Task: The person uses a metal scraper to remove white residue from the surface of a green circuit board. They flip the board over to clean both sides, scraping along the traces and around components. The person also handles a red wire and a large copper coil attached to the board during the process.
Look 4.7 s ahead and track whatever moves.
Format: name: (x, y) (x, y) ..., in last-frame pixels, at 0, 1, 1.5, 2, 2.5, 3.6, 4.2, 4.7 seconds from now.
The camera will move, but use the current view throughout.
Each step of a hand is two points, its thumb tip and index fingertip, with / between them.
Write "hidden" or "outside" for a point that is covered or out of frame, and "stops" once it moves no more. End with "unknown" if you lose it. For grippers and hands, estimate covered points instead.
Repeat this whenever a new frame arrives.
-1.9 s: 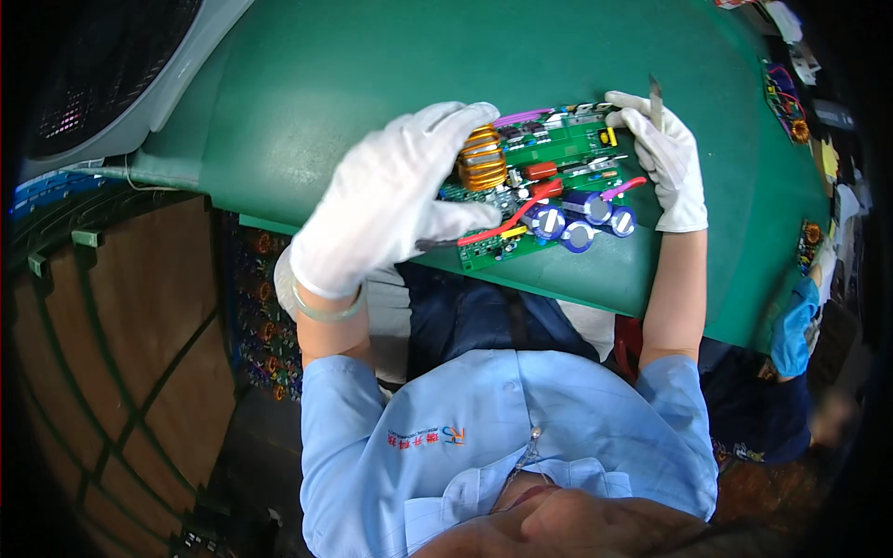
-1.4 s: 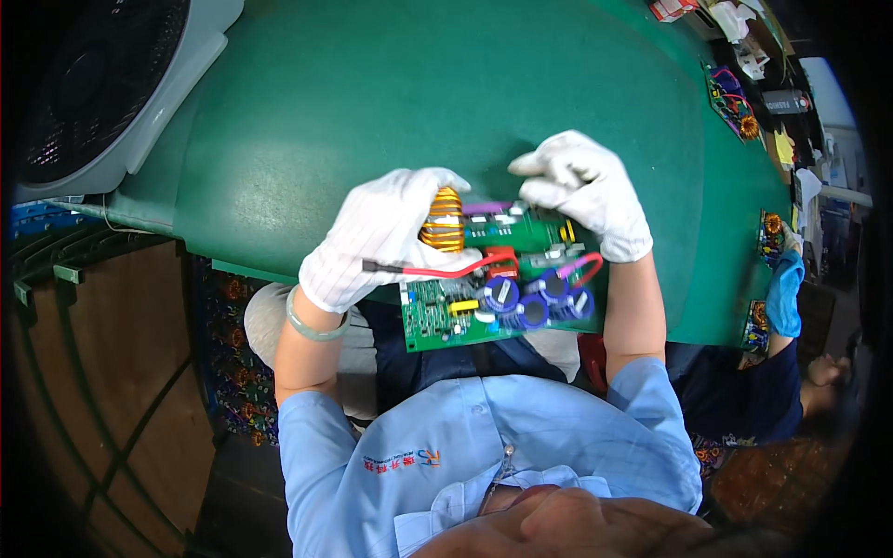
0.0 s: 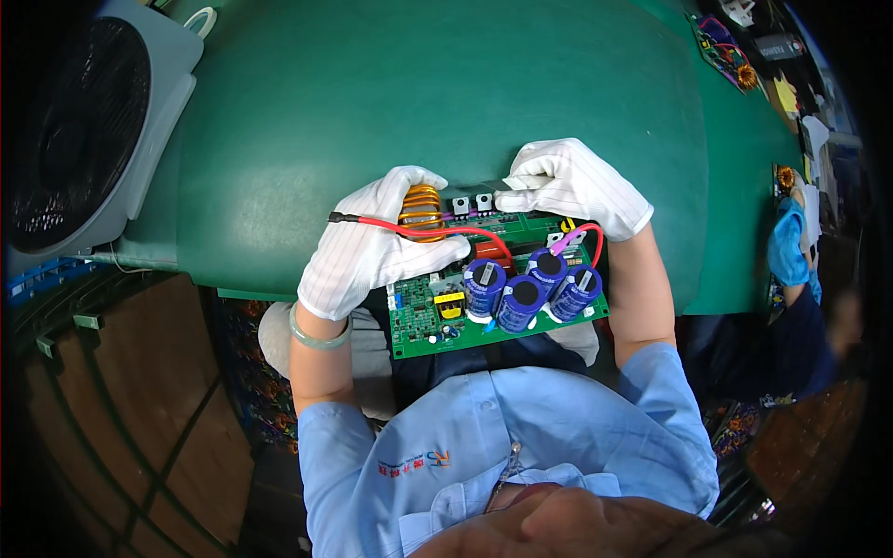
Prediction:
green circuit board with copper coil, blue capacitors and red wires: (495, 268) (500, 268) (494, 272) (465, 259) (454, 253) (457, 262) (457, 259) (460, 255)
flat metal scraper: (494, 184) (534, 174) (514, 222) (542, 178) (553, 177) (547, 186) (552, 192) (560, 216)
left hand: (460, 249)/(431, 186) (471, 251)/(434, 188) (446, 253)/(416, 191) (408, 230)/(396, 184) (403, 227)/(401, 182) (391, 230)/(391, 184) (391, 232)/(390, 186) (402, 231)/(395, 184)
right hand: (500, 206)/(531, 196) (539, 191)/(562, 187) (530, 258)/(531, 223) (548, 230)/(537, 215) (553, 221)/(548, 211) (557, 228)/(520, 216) (560, 219)/(567, 215) (557, 237)/(564, 221)

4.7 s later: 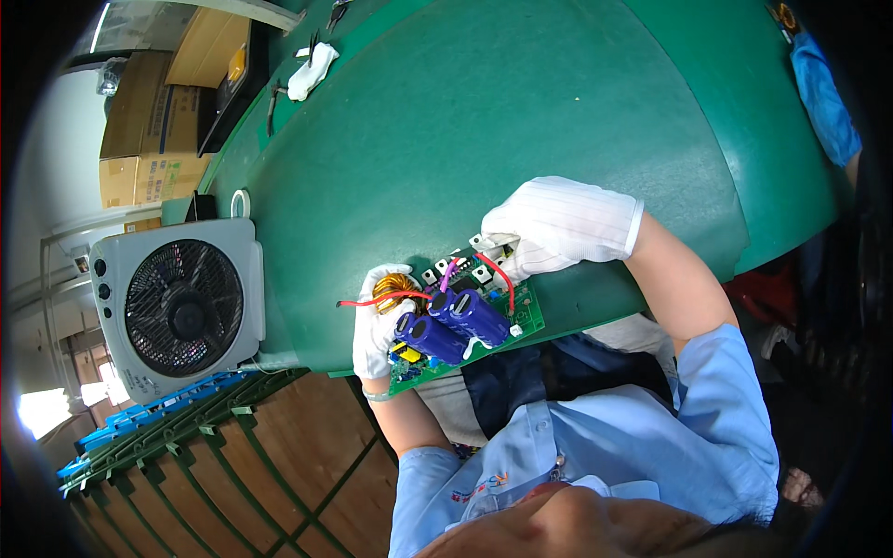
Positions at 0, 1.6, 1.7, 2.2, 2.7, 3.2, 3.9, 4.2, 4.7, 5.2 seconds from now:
green circuit board with copper coil, blue capacitors and red wires: (446, 310) (439, 269) (438, 270) (440, 270) (440, 267) (438, 271) (449, 292) (439, 274) (444, 266) (453, 263)
flat metal scraper: (500, 248) (501, 153) (498, 159) (515, 187) (519, 138) (482, 91) (485, 102) (489, 98) (464, 186) (437, 230)
left hand: (415, 303)/(402, 270) (428, 282)/(369, 274) (427, 282)/(367, 277) (432, 299)/(375, 290) (430, 300)/(368, 294) (442, 314)/(377, 314) (459, 332)/(427, 356) (433, 307)/(381, 309) (408, 241)/(405, 216) (422, 236)/(419, 232)
right hand: (496, 272)/(515, 247) (469, 198)/(455, 184) (468, 208)/(453, 192) (506, 227)/(505, 229) (495, 163)/(510, 190) (465, 114)/(468, 136) (466, 125)/(472, 145) (471, 120)/(470, 138) (446, 199)/(420, 182) (455, 215)/(409, 204)

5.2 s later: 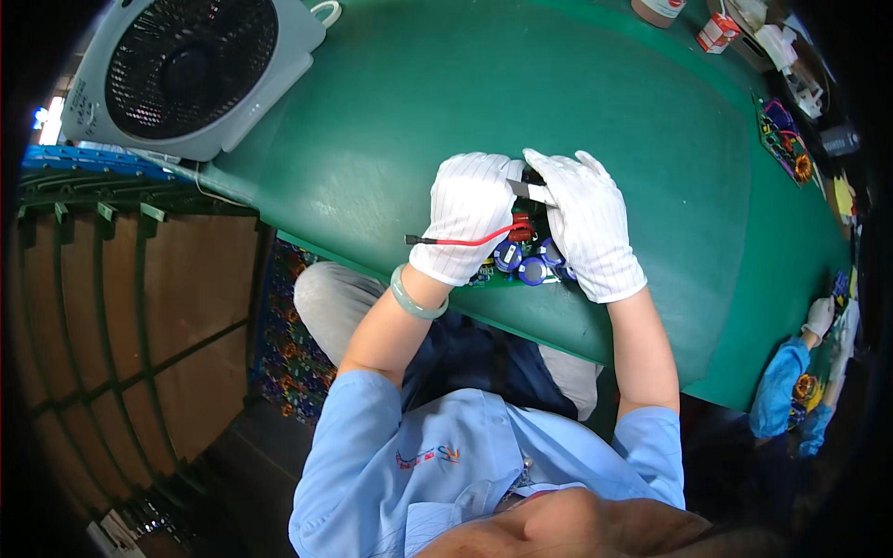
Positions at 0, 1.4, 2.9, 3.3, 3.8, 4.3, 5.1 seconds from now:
green circuit board with copper coil, blue capacitors and red wires: (519, 227) (528, 228) (449, 200) (451, 198) (463, 244) (451, 258) (451, 260)
flat metal scraper: (533, 193) (555, 171) (553, 245) (562, 258) (521, 328) (503, 338) (498, 337)
left hand: (511, 184)/(512, 179) (510, 181)/(514, 179) (428, 251)/(428, 228) (426, 250)/(427, 228) (464, 322)/(453, 275) (462, 338)/(464, 299) (460, 337)/(467, 308)
right hand: (556, 194)/(534, 154) (567, 188)/(562, 153) (555, 261)/(560, 234) (560, 269)/(565, 239) (535, 348)/(543, 318) (527, 364)/(524, 331) (527, 371)/(519, 334)

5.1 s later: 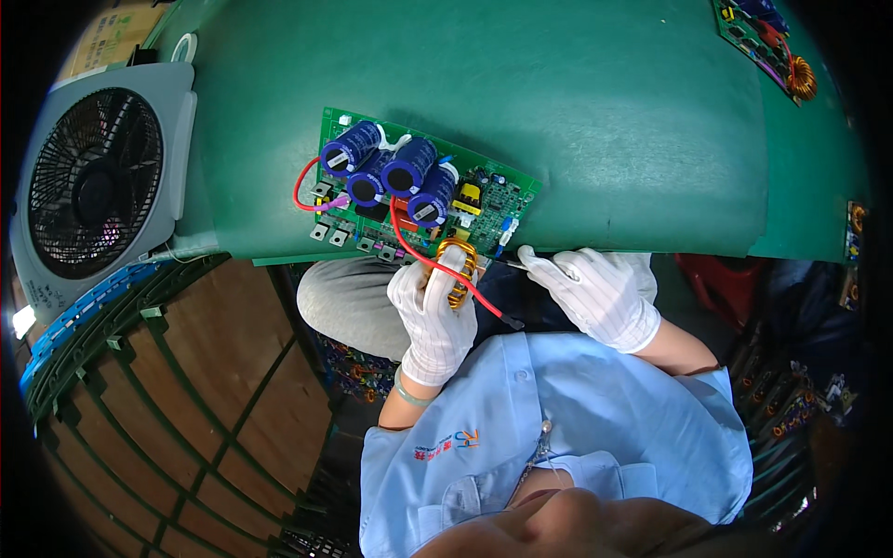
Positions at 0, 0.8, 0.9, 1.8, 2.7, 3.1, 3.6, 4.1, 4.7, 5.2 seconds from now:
green circuit board with copper coil, blue capacitors and red wires: (419, 202) (420, 198) (420, 197) (415, 127) (407, 120) stops
flat metal scraper: (509, 264) (517, 269) (514, 268) (459, 183) (467, 162) (467, 165) (465, 164) (465, 163) (467, 164) (460, 179)
left hand: (471, 277)/(455, 249) (465, 276)/(445, 239) (466, 276)/(443, 231) (401, 181)/(403, 144) (389, 181)/(404, 137) (390, 179)/(404, 141) (394, 179)/(405, 140) (391, 180)/(408, 136) (392, 180)/(406, 140) (417, 184)/(392, 122)
right hand: (559, 288)/(530, 252) (539, 289)/(536, 261) (540, 289)/(533, 261) (523, 185)/(473, 167) (520, 152)/(468, 146) (519, 164)/(471, 153) (505, 163)/(476, 151) (508, 161)/(470, 151) (509, 161)/(472, 150) (516, 170)/(471, 162)

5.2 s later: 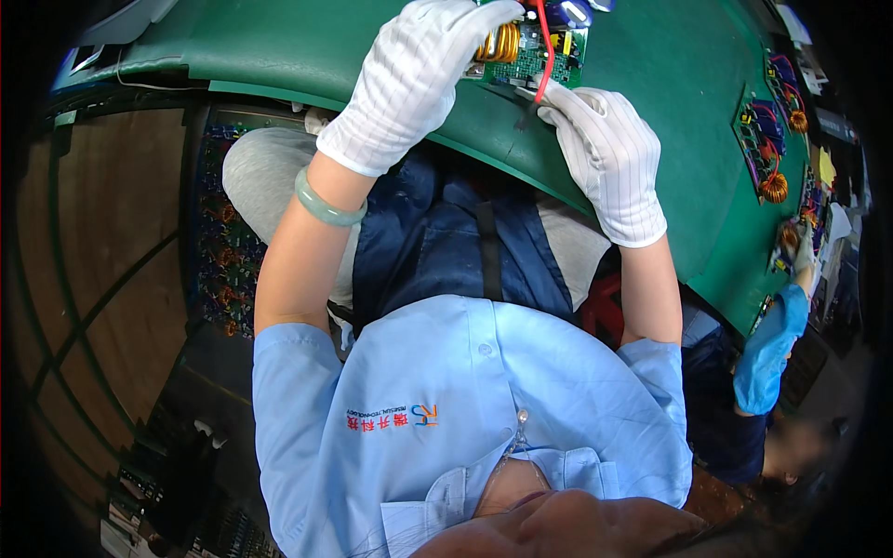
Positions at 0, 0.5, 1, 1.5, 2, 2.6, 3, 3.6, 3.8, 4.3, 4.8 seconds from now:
green circuit board with copper coil, blue capacitors and red wires: (523, 17) (507, 5) (504, 6) (504, 1) outside outside outside outside outside outside outside
flat metal scraper: (516, 93) (515, 94) (516, 92) (513, 87) (516, 85) (507, 92) (510, 89) (505, 95) (506, 93) (494, 119) (499, 179)
left hand: (481, 73)/(519, 10) (473, 50)/outside (431, 8)/outside (435, 11)/outside (437, 13)/outside (454, 29)/outside (458, 28)/outside (454, 16)/outside (474, 37)/(481, 7) (473, 6)/outside (481, 14)/outside
right hand: (564, 116)/(547, 83) (558, 115)/(539, 83) (554, 115)/(538, 82) (546, 109)/(542, 84) (549, 112)/(541, 81) (539, 119)/(535, 87) (548, 118)/(535, 80) (547, 121)/(532, 84) (546, 117)/(532, 80) (543, 143)/(516, 104) (541, 204)/(518, 164)

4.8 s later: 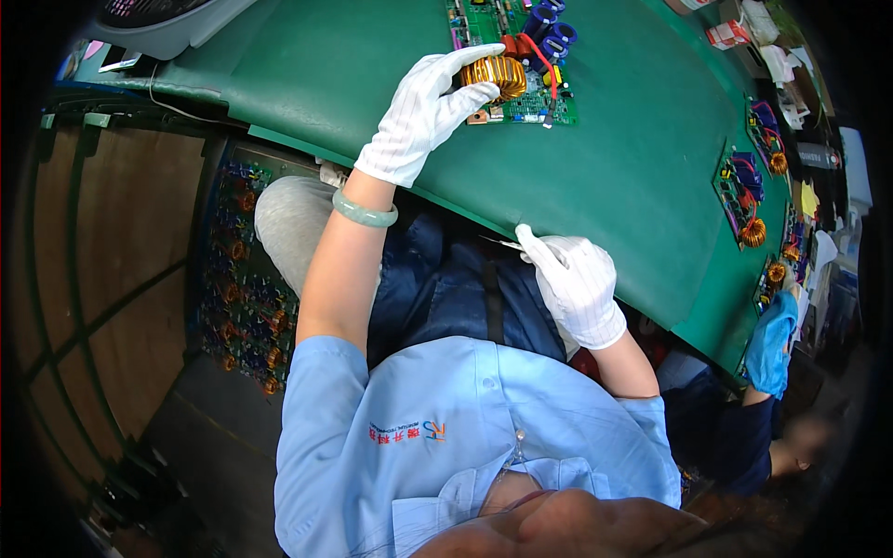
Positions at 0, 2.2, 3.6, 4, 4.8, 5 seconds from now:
green circuit board with copper coil, blue capacitors and red wires: (513, 53) (497, 136) stops
flat metal scraper: (507, 244) (522, 230) (525, 228) (532, 230) (524, 225) (525, 223)
left hand: (498, 95)/(491, 51) (492, 216)/(533, 159) (491, 217)/(524, 158) stops
right hand: (541, 266)/(524, 232) (532, 257)/(547, 225) (539, 256)/(552, 229) (542, 256)/(553, 228) (538, 250)/(549, 230) (539, 247)/(547, 225)

